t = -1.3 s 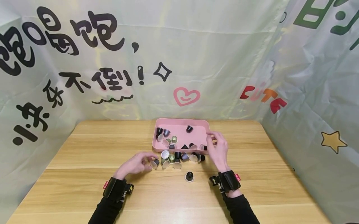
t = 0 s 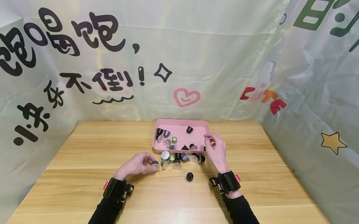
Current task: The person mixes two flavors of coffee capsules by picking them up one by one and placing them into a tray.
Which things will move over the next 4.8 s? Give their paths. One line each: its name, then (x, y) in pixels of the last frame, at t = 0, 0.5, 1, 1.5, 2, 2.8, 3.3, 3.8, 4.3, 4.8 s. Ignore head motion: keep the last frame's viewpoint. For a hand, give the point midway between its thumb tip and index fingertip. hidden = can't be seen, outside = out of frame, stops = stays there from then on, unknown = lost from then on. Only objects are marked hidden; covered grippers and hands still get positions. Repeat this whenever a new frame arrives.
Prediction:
blue-gray coffee capsule: (155, 165) (155, 161) (156, 156) (151, 151) (148, 150) (153, 145) (155, 144) stops
left hand: (158, 168) (159, 165) (161, 157) (157, 153) (153, 152) (159, 147) (163, 145) stops
right hand: (209, 138) (205, 140) (203, 142) (202, 143) (202, 143) (202, 143) (202, 143) (201, 144) (196, 147) (196, 147)

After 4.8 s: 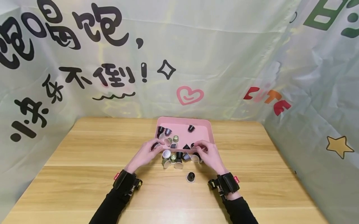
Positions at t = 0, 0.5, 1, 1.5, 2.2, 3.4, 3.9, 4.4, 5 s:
black coffee capsule: (191, 177) (191, 177) (191, 177) (191, 177) (191, 177) (190, 177) (188, 174) (188, 157) (202, 141)
left hand: (166, 147) (164, 143) (159, 140) (156, 140) (157, 141) (158, 142) (158, 142) (158, 143) (160, 145)
right hand: (199, 147) (199, 147) (199, 147) (194, 157) (192, 171) (192, 181) (190, 176) (190, 159) (202, 140)

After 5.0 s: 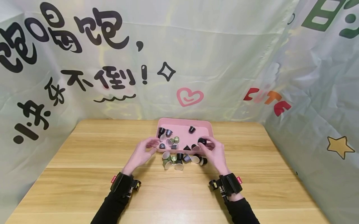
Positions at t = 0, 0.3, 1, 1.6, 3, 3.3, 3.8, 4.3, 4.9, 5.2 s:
black coffee capsule: (202, 142) (202, 142) (183, 135) stops
left hand: (160, 146) (162, 148) (167, 156) (166, 155) (166, 154) (165, 155) (166, 155) (166, 155) (168, 157) (168, 158)
right hand: (203, 141) (203, 141) (204, 142) (204, 144) (198, 158) (198, 160) (197, 163) (195, 165) stops

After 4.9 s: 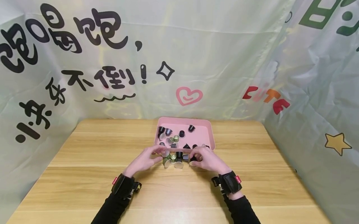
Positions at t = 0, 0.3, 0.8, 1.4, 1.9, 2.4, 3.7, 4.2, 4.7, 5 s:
dark coffee capsule with silver lid: (194, 159) (193, 157) (194, 155) (193, 155) (192, 156) (189, 157) (195, 137) stops
green coffee capsule with silver lid: (167, 163) (167, 163) (167, 163) (167, 163) (168, 165) (168, 165) (165, 167) (162, 164) (161, 160) (160, 158)
left hand: (167, 155) (167, 156) (169, 158) (169, 159) (170, 161) (171, 162) (169, 170) (168, 166) (167, 161) (167, 159)
right hand: (193, 163) (193, 161) (193, 160) (194, 160) (193, 162) (190, 163) (208, 139) (210, 138) stops

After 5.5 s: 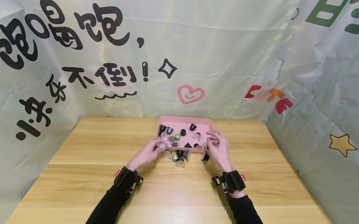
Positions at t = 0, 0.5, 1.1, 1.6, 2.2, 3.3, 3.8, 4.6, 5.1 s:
green coffee capsule with silver lid: (162, 147) (163, 136) (167, 139) stops
black coffee capsule: (205, 156) (205, 156) (205, 156) (205, 156) (206, 157) (206, 160) (206, 161) (203, 152) (202, 141)
left hand: (168, 148) (170, 136) (173, 139) (166, 147) (166, 152) stops
right hand: (210, 137) (209, 138) (208, 139) (204, 150) (205, 157) (209, 162) (208, 164) (204, 154) (202, 143)

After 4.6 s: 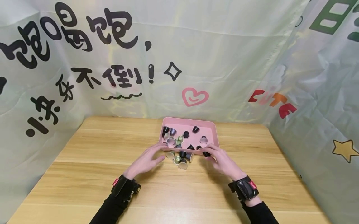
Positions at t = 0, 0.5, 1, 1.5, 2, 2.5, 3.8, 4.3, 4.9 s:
black coffee capsule: (206, 154) (205, 143) (204, 134) (202, 133) (201, 133) (200, 135) stops
light green coffee capsule: (177, 159) (177, 159) (177, 159) (177, 159) (177, 159) (177, 159) (177, 160) (176, 164) (174, 166)
right hand: (207, 156) (205, 145) (203, 134) (202, 134) (203, 135) (202, 137) (204, 141) stops

